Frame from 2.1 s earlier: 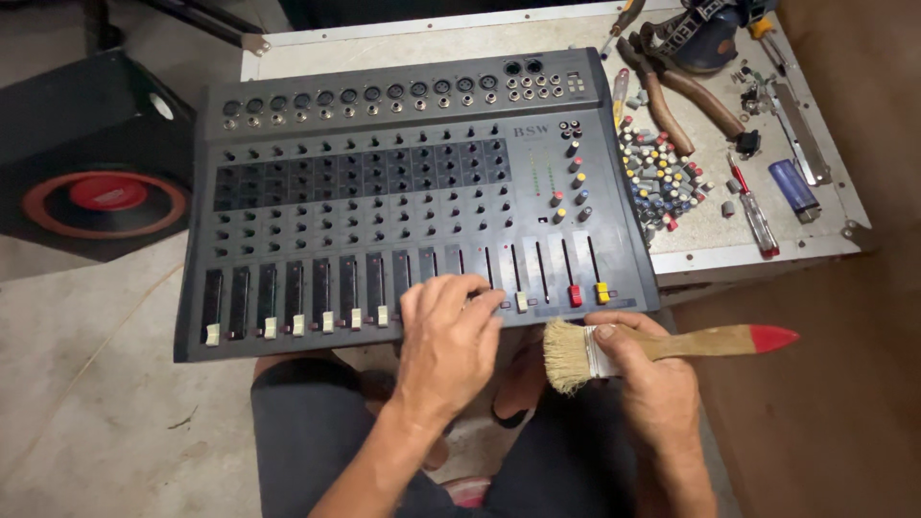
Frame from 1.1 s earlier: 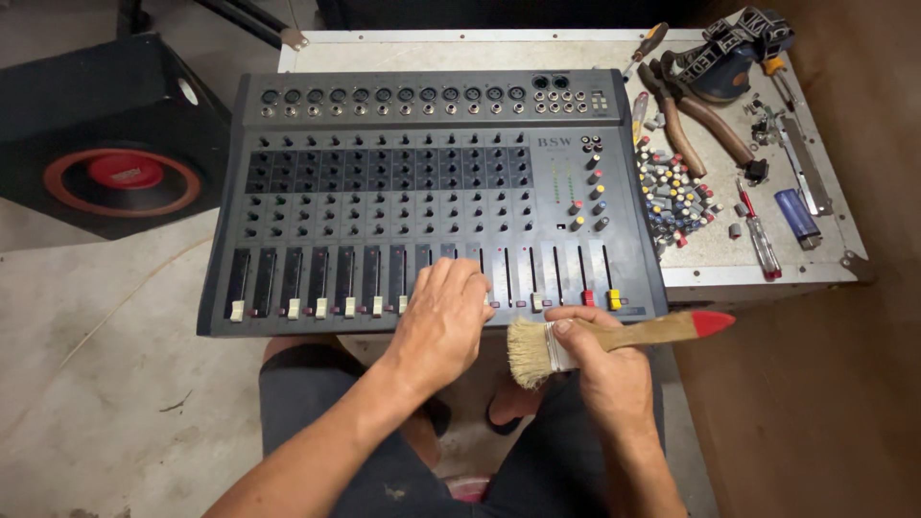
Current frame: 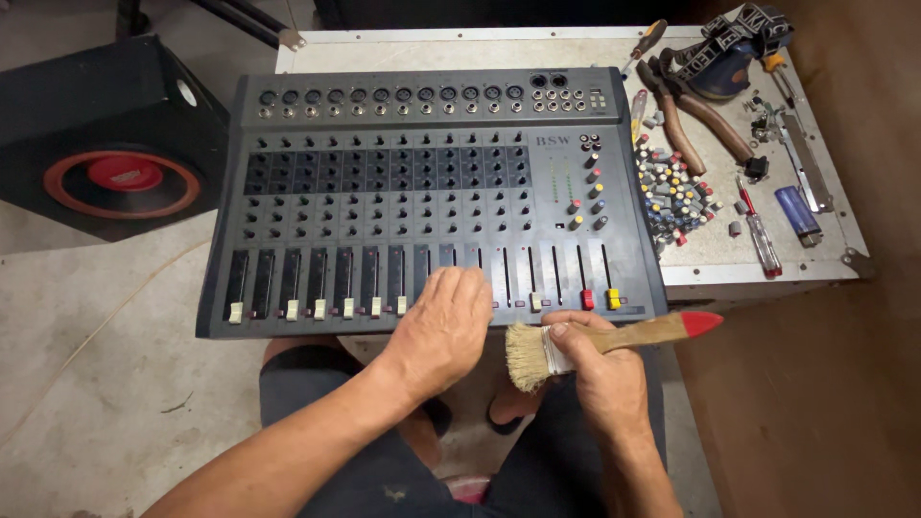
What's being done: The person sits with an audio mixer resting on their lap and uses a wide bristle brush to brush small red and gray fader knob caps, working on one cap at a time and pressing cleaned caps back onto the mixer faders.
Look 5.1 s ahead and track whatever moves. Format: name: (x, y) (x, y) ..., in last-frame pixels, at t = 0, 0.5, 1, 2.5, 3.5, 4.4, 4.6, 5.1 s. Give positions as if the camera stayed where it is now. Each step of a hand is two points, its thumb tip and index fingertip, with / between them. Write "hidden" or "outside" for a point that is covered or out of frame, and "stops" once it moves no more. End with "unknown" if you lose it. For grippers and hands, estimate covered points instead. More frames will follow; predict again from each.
wide bristle brush with red-tipped wooden handle: (602, 341) (597, 345) (594, 346) (615, 355) (603, 364) (571, 360) (598, 346) (591, 351)
small light gray fader cap: hidden hidden hidden (490, 348) (482, 340) (463, 323) (467, 321) (449, 320)
left hand: (483, 317)/(479, 301) (485, 321)/(485, 303) (482, 302)/(485, 283) (489, 343)/(492, 329) (484, 340)/(485, 327) (452, 322)/(457, 309) (460, 321)/(466, 310) (439, 320)/(445, 304)
right hand: (560, 329)/(549, 321) (555, 333)/(546, 325) (554, 334)/(545, 328) (586, 333)/(569, 322) (568, 353)/(554, 348) (536, 360)/(520, 350) (564, 335)/(550, 316) (556, 346)/(542, 338)

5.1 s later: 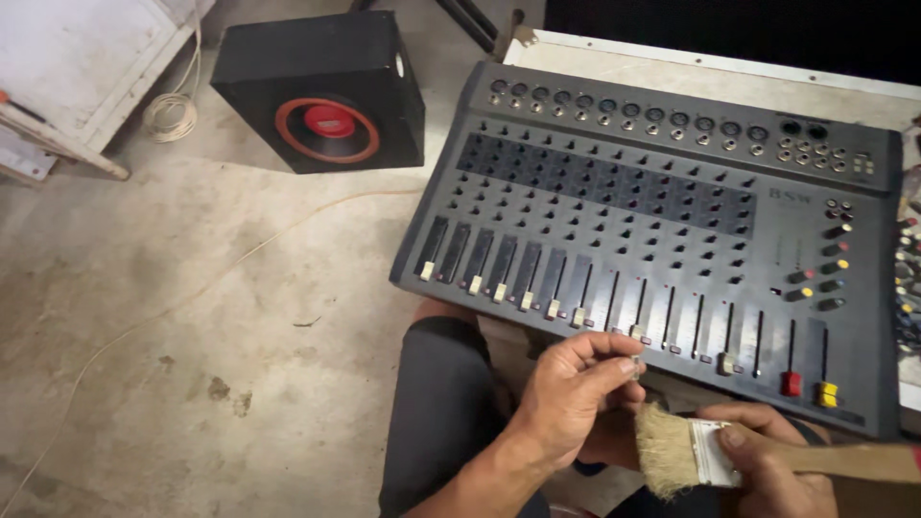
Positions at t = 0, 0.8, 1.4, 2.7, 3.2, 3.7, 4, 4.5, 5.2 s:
wide bristle brush with red-tipped wooden handle: (777, 458) (793, 462) (826, 480) (831, 490) (825, 494) (823, 487) (838, 485) (795, 477) (821, 486)
small light gray fader cap: (636, 367) (637, 379) (649, 390) (659, 392) (656, 381) (664, 402) (664, 402) (658, 392) (655, 391)
left hand: (628, 364)/(635, 349) (628, 382)/(635, 367) (635, 386)/(641, 372) (648, 390)/(656, 371) (640, 383)/(642, 373) (654, 407)/(660, 385) (646, 390)/(664, 384) (638, 381)/(650, 380) (633, 374)/(643, 374)
right hand: (732, 435)/(711, 418) (757, 429)/(748, 397) (791, 444)/(778, 412) (786, 452)/(765, 427) (777, 458)/(754, 432) (786, 448)/(772, 421) (807, 444)/(788, 411) (750, 440)/(731, 420) (772, 451)/(749, 428)

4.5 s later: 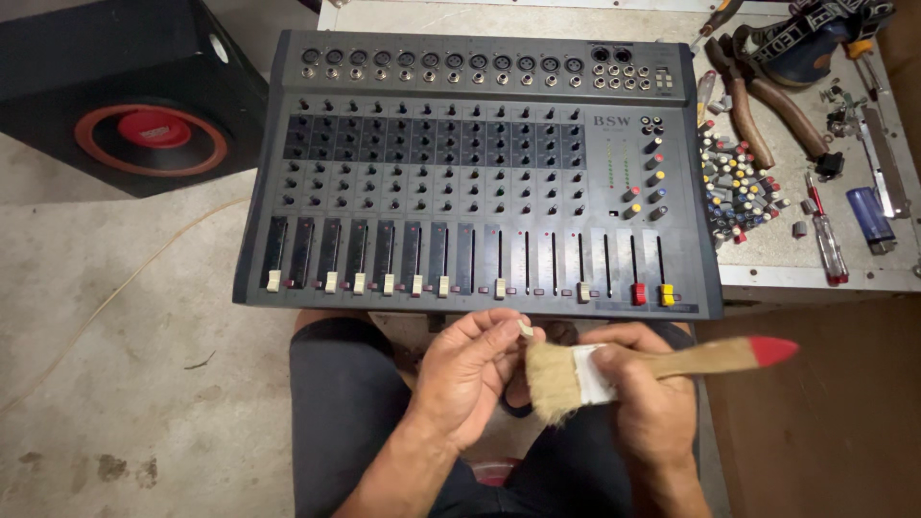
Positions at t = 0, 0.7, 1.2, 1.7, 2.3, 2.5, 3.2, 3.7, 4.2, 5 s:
wide bristle brush with red-tipped wooden handle: (648, 367) (666, 367) (661, 364) (638, 370) (649, 368) (649, 371) (670, 375) (678, 366) (661, 377) (670, 371)
right hand: (610, 347)/(594, 333) (626, 351)/(608, 336) (622, 344)/(607, 330) (600, 352)/(584, 342) (610, 356)/(591, 344) (612, 356)/(593, 342) (638, 347)/(624, 328) (647, 341)/(635, 317) (614, 356)/(604, 344) (633, 340)/(625, 320)

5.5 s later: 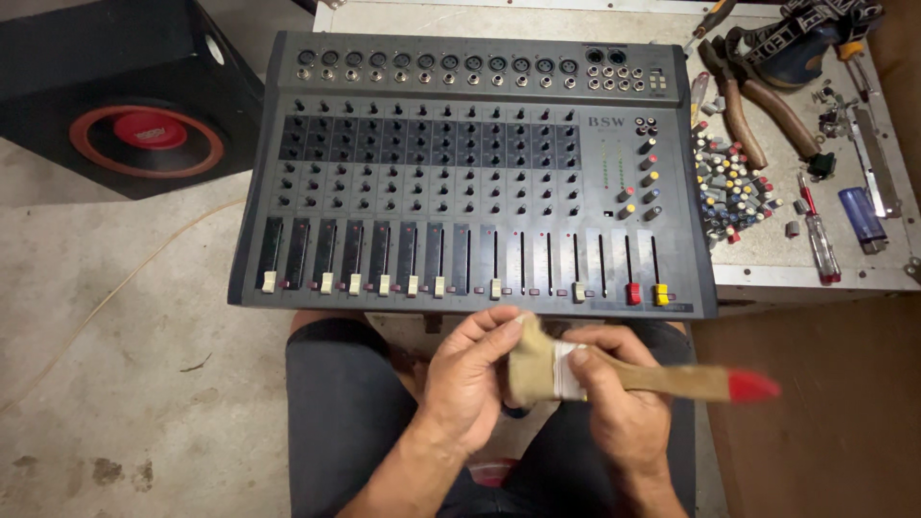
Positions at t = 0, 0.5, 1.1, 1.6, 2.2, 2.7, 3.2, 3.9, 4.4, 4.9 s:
wide bristle brush with red-tipped wooden handle: (630, 377) (628, 382) (653, 379) (643, 374) (629, 379) (646, 391) outside outside outside outside
small light gray fader cap: (520, 319) (520, 318) (515, 323) hidden hidden (507, 340) (478, 454) outside outside outside
left hand: (509, 329)/(514, 317) (506, 327)/(510, 317) (496, 326)/(508, 314) (508, 332)/(516, 322) (502, 328)/(509, 323) (497, 345)/(502, 334) (463, 460)/(468, 443) outside outside outside
right hand: (582, 351)/(577, 337) (582, 353)/(576, 340) (607, 352)/(601, 338) (613, 347)/(612, 324) (595, 348)/(591, 333) (605, 361)/(600, 349) (605, 503)/(605, 456) outside outside outside

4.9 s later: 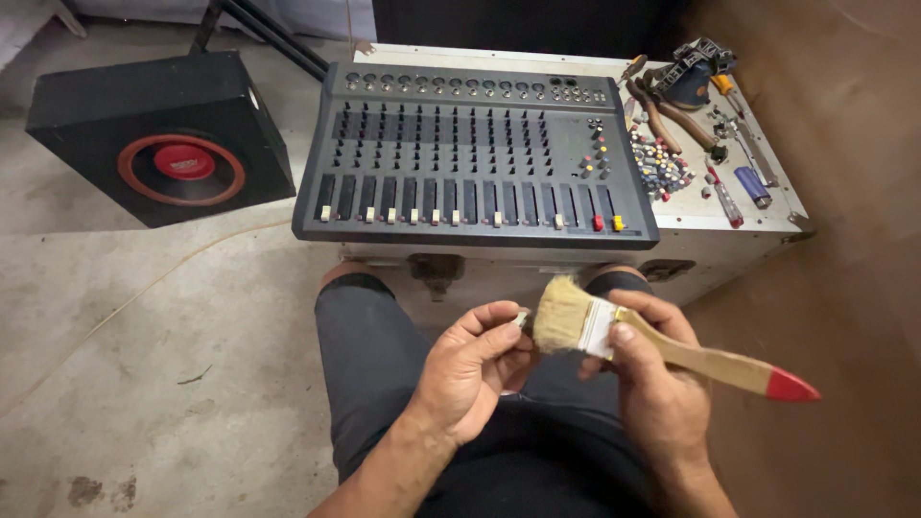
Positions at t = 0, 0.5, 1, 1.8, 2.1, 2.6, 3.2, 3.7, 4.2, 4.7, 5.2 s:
wide bristle brush with red-tipped wooden handle: (661, 345) (565, 390) (588, 402) (587, 389) (585, 387) (591, 378) (594, 375) (593, 375) stops
small light gray fader cap: (521, 318) (502, 403) (484, 483) (450, 487) (457, 438) (468, 366) (477, 364) (487, 356) stops
left hand: (509, 329)/(512, 314) (528, 369)/(535, 354) (499, 445)/(517, 427) (456, 456)/(473, 434) outside/(461, 494) (473, 373)/(476, 351) (477, 361)/(499, 340) (478, 354)/(482, 347) (487, 361)/(498, 354) (487, 360)/(493, 350) (475, 355)/(479, 344)
right hand: (623, 328)/(617, 298) (536, 387)/(530, 354) (557, 402)/(544, 369) (560, 378)/(546, 356) (556, 380)/(543, 357) (565, 368)/(551, 345) (563, 366)/(552, 344) (562, 365)/(550, 345) (555, 367)/(546, 347) (552, 379)/(542, 369) (557, 375)/(546, 365)

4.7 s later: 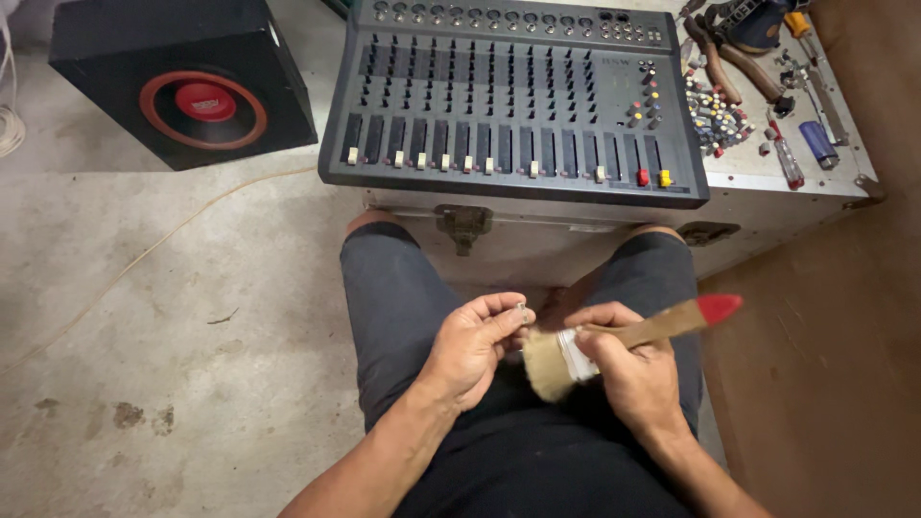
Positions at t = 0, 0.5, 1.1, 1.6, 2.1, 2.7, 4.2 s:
wide bristle brush with red-tipped wooden handle: (622, 341) (625, 336) (643, 326) (624, 338) (621, 340) (618, 336) (606, 335)
small light gray fader cap: (520, 307) (513, 305) (527, 314) (518, 304) (522, 307) (512, 306) (558, 305)
left hand: (516, 309)/(523, 300) (504, 304)/(508, 293) (515, 310)/(519, 302) (507, 302)/(509, 296) (508, 302)/(510, 297) (501, 300)/(502, 292) (541, 302)/(544, 296)
right hand: (584, 331)/(573, 320) (589, 327)/(578, 317) (610, 307)/(607, 283) (586, 323)/(579, 311) (583, 331)/(575, 323) (581, 329)/(574, 320) (562, 323)/(560, 291)

